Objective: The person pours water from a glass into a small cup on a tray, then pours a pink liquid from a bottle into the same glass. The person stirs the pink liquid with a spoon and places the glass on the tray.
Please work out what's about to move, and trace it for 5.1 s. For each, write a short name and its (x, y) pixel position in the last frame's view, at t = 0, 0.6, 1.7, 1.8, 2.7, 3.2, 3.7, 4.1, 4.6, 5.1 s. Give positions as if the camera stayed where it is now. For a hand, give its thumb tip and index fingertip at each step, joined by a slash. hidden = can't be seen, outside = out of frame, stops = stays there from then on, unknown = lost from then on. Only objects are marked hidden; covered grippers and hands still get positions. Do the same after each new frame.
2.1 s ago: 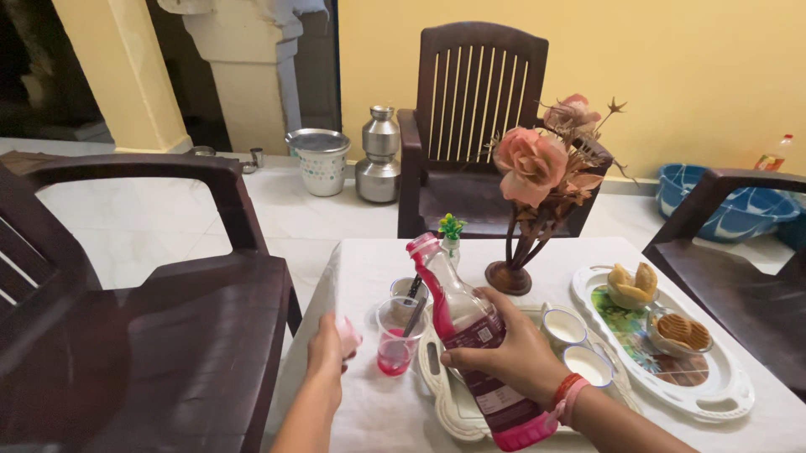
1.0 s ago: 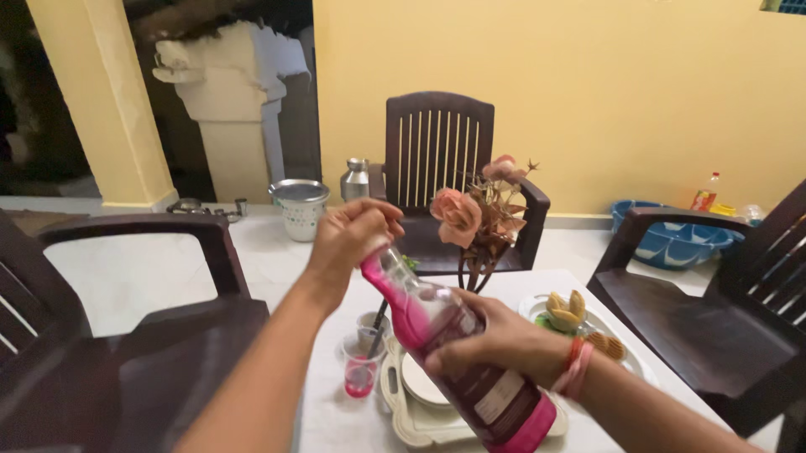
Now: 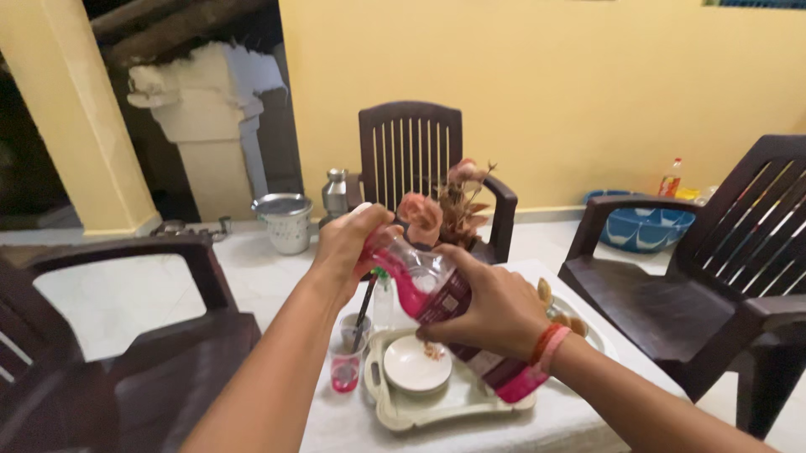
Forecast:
pink syrup bottle: (451, 315) (496, 312) (492, 266) (489, 265) (473, 263) stops
white bottle cap: (363, 211) (412, 207) (516, 221) (510, 222) (482, 217) stops
clear plastic glass: (345, 365) (345, 365) (345, 365) (345, 365) (345, 365) (345, 365) (345, 365) (332, 363) (327, 375) (327, 374)
metal spoon: (345, 344) (345, 344) (345, 344) (345, 344) (345, 344) (345, 344) (345, 344) (337, 351) (317, 361) (320, 362)
left hand: (385, 216)/(386, 223) (440, 206)/(431, 199) (467, 308)/(467, 299) (463, 313)/(463, 305) (461, 326)/(449, 307) (356, 363)/(296, 348) (358, 367)/(290, 349) (361, 368)/(306, 346) (361, 372)/(317, 353) (358, 373)/(309, 353)
right hand: (419, 339)/(437, 252) (480, 321)/(464, 265) (485, 276)/(504, 246) (483, 274)/(502, 245) (496, 273)/(508, 246) (385, 304)/(406, 276) (347, 325)/(363, 301) (345, 341)/(347, 330) (327, 367)/(323, 355) (325, 362)/(323, 351)

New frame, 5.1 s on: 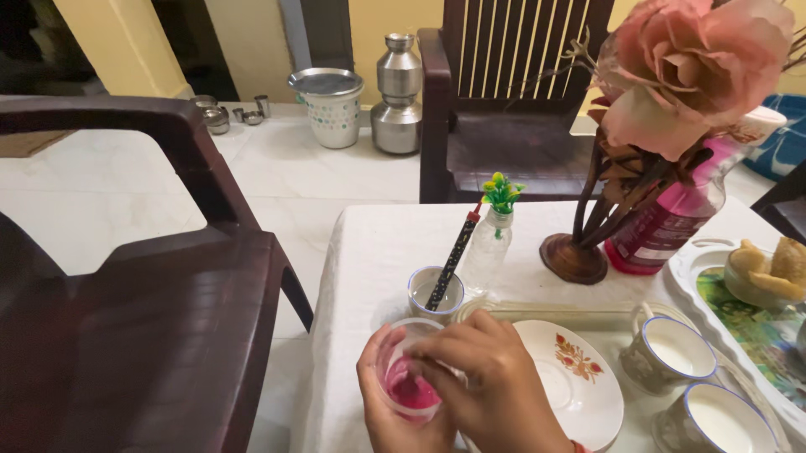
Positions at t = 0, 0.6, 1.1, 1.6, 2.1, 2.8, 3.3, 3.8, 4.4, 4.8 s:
clear plastic glass: (413, 369) (415, 369) (414, 371) (414, 370) (416, 367) (417, 368) (417, 368) (413, 373) (422, 364) (439, 351)
metal spoon: (412, 375) (426, 361) (426, 369) (414, 385) (431, 367) (422, 372) (453, 325) (439, 369) (452, 362) (461, 340)
left hand: (464, 376)/(386, 327) (465, 380)/(386, 328) (465, 382)/(391, 329) (461, 377)/(393, 326) (471, 382)/(394, 328) (475, 383)/(391, 326) (473, 379)/(388, 328) (470, 387)/(385, 333) (473, 385)/(368, 329) (453, 393)/(363, 337)
right hand: (418, 369)/(416, 351) (434, 360)/(427, 340) (434, 372)/(430, 358) (422, 362)/(416, 350) (434, 349)/(430, 337) (444, 343)/(436, 330) (488, 320)/(483, 299) (454, 357)/(445, 329) (483, 346)/(492, 302) (695, 418)/(713, 365)

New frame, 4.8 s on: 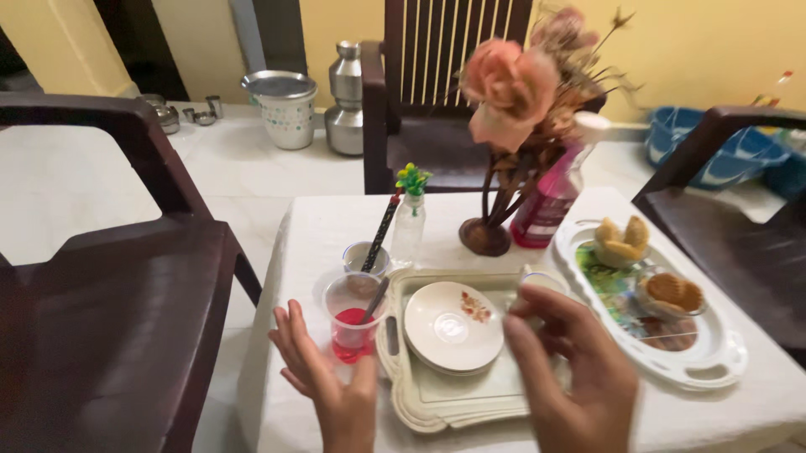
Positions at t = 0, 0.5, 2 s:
left hand: (367, 344)/(291, 303) (444, 288)/(413, 234) (460, 257)/(421, 187)
right hand: (512, 327)/(527, 293) (527, 330)/(552, 258) (541, 279)/(577, 192)

